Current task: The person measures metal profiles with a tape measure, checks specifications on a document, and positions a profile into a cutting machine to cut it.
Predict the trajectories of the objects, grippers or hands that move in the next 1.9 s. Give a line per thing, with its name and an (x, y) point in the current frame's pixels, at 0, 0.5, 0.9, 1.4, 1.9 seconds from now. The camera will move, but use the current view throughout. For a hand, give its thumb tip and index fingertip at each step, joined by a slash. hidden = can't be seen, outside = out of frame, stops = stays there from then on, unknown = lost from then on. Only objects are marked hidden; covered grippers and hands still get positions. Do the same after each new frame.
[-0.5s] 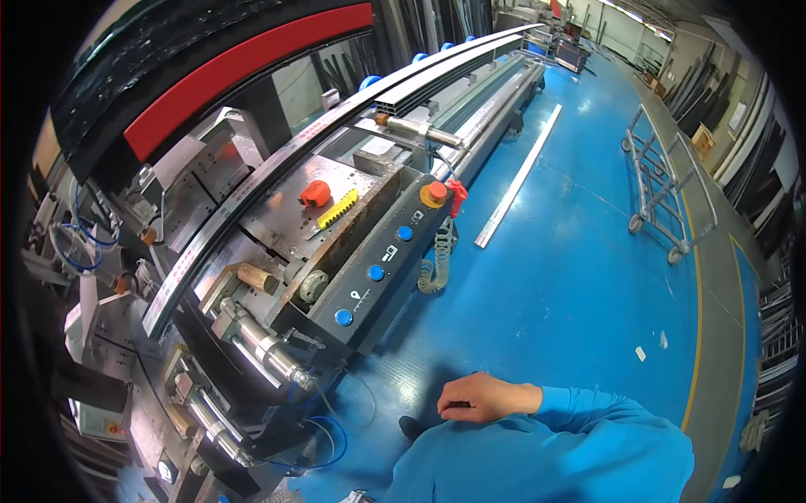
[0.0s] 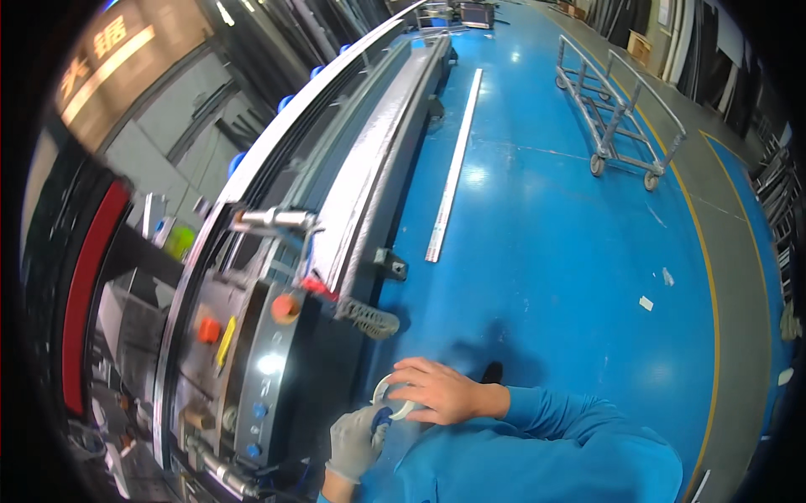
white roll of tape: (393, 397) (504, 204) (525, 136) (516, 89) (505, 57)
left hand: (385, 430)/(383, 413) (476, 208)/(471, 197) (510, 133)/(510, 132) (509, 83)/(508, 80) (499, 53)/(498, 51)
right hand: (406, 411)/(398, 399) (516, 222)/(512, 216) (529, 143)/(527, 140) (518, 89)/(514, 91) (507, 60)/(504, 62)

